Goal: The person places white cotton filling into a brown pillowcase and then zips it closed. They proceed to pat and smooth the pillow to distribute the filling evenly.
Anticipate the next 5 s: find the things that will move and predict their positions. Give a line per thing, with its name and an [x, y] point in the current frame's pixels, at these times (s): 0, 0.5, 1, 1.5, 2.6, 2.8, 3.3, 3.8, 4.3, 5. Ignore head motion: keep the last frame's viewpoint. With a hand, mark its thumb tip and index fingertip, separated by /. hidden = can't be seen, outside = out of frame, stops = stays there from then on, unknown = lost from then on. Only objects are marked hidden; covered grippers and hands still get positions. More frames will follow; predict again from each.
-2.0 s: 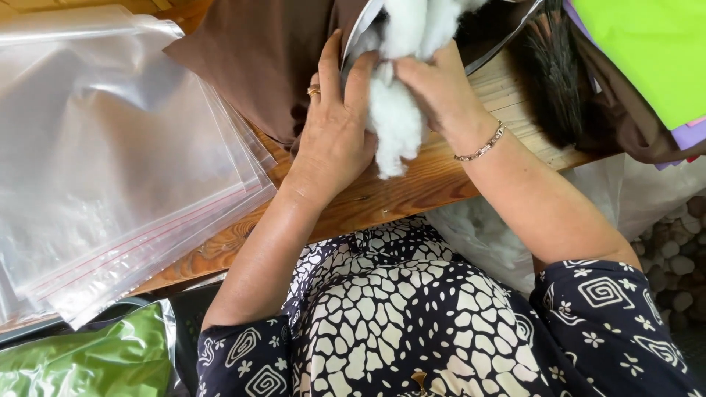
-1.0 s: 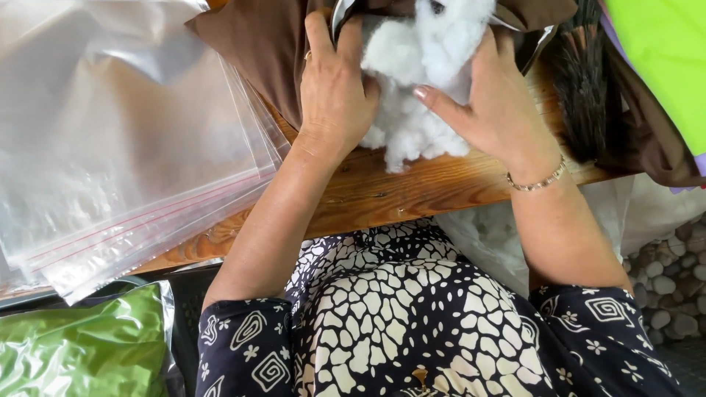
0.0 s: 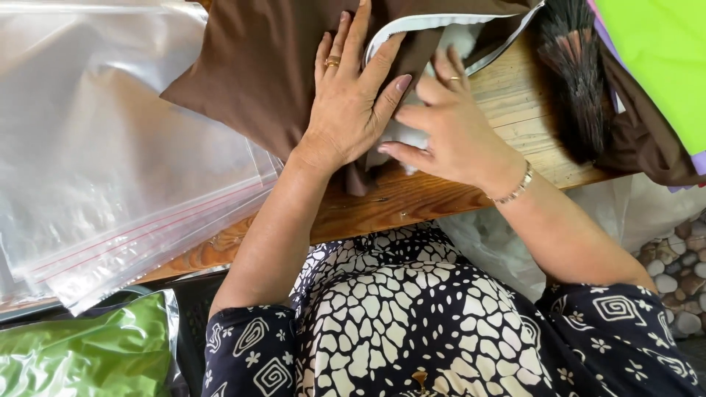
brown zippered pillowcase: [314, 61] [333, 58] [350, 58] [348, 60] [342, 60] [338, 60] [374, 60] [394, 86] [373, 80] [364, 83]
white cotton filling: [436, 83] [466, 77] [436, 107] [407, 135] [413, 110] [398, 110] [403, 125] [431, 114] [458, 103] hidden
left hand: [406, 78]/[402, 35] [414, 111]/[395, 51] [419, 130]/[432, 70] [408, 139]/[424, 55] [399, 126]/[408, 49] [375, 102]/[395, 44] [346, 99]/[392, 46] [406, 96]/[407, 41] [442, 133]/[442, 59] [444, 128]/[446, 62]
right hand: [382, 149]/[392, 121] [469, 59]/[461, 62] [450, 36]/[443, 26] [440, 63]/[433, 60] [420, 129]/[419, 120] [432, 120]/[420, 114] [443, 165]/[447, 168] [496, 153]/[510, 115] [428, 137]/[425, 115] [456, 153]/[448, 135]

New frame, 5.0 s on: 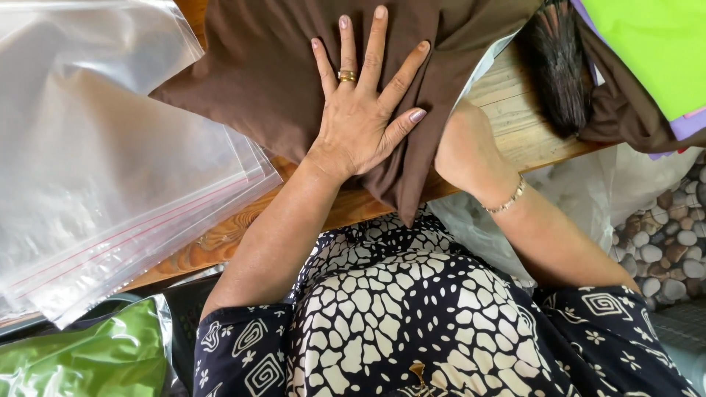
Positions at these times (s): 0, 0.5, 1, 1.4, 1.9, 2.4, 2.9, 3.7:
brown zippered pillowcase: [342, 72] [342, 62] [347, 61] [340, 61] [337, 57] [326, 71] [319, 58] [313, 61]
left hand: [426, 114]/[424, 46] [438, 125]/[448, 65] [454, 157]/[474, 111] [455, 148]/[458, 104] [449, 144]/[442, 115] outside/[446, 6] outside/[436, 3] outside
right hand: [441, 139]/[432, 121] [447, 106]/[439, 108] [491, 40]/[487, 48] [494, 20]/[505, 9] outside [469, 29]/[464, 17] [444, 24]/[450, 17] outside

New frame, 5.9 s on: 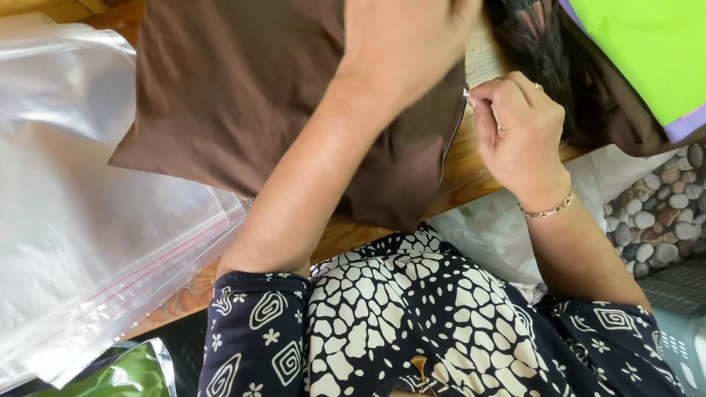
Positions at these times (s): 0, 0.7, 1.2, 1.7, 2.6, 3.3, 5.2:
brown zippered pillowcase: [292, 88] [290, 98] [308, 96] [360, 96] [358, 148] [376, 119] [371, 136]
right hand: [474, 93]/[478, 98] [437, 181]/[442, 185] [469, 197]/[467, 197] [451, 141]/[509, 56] [483, 129]/[502, 70] [420, 155]/[407, 128] [324, 12]/[335, 9]

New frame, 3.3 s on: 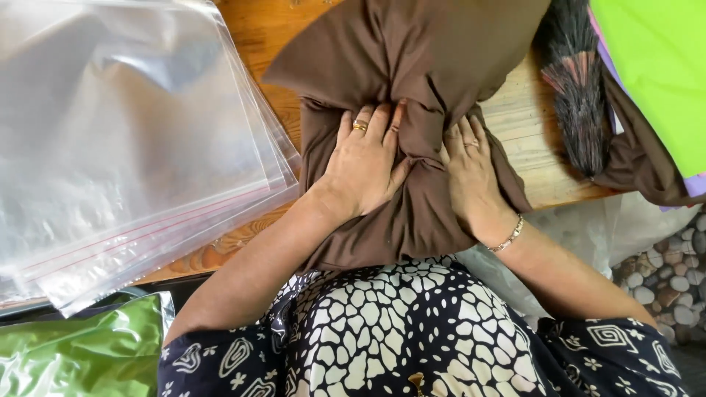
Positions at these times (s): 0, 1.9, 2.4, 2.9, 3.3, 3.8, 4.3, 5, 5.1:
brown zippered pillowcase: [414, 127] [410, 136] [394, 121] [405, 132] [405, 146] [417, 123] [412, 134] [390, 142] [406, 126]
left hand: [411, 164]/[401, 104] [393, 97]/[386, 83] [375, 63]/[320, 11] [370, 97]/[377, 91] [385, 95]/[376, 54] [352, 41]/[321, 51] [373, 158]/[332, 152] [383, 98]/[365, 54] [398, 95]/[374, 55]
right hand: [446, 168]/[438, 143] [388, 30]/[398, 28] [426, 7]/outside [365, 1]/outside [380, 62]/[397, 58] [496, 109]/[529, 83] [501, 12]/[542, 0] [384, 74]/[395, 88] [436, 26]/[454, 20]

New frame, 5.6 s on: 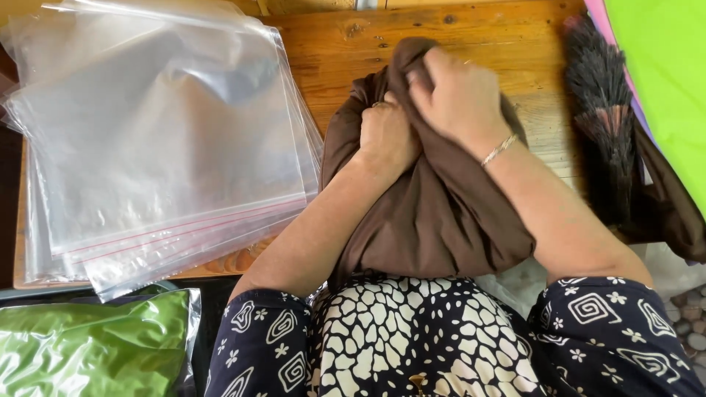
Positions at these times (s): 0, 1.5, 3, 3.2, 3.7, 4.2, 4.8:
brown zippered pillowcase: [425, 165] [461, 147] [441, 169] [435, 173] [441, 169] [454, 154] [469, 149]
left hand: [407, 120]/[416, 90] [424, 114]/[396, 121] [415, 130]/[411, 81] [412, 133]/[405, 98] [425, 142]/[416, 87] [410, 120]/[396, 71] [389, 84]/[366, 86]
right hand: [422, 84]/[439, 86] [546, 80]/[552, 63] [424, 80]/[446, 61] [390, 134]/[396, 114] [390, 107]/[411, 81] [471, 70]/[508, 47] [561, 140]/[592, 92]

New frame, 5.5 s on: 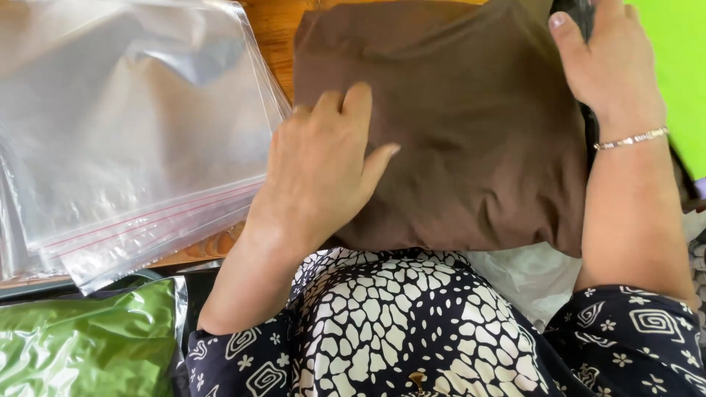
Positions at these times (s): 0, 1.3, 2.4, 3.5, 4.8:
brown zippered pillowcase: [441, 127] [402, 120] [414, 103] [409, 110] [404, 111]
left hand: [396, 147]/[356, 115] [414, 108]/[409, 80] [396, 82]/[353, 29] [373, 70]/[353, 48] [420, 90]/[390, 34]
right hand: [560, 20]/outside [403, 59]/[421, 54] [481, 3]/outside [453, 9]/outside [479, 24]/[502, 7]

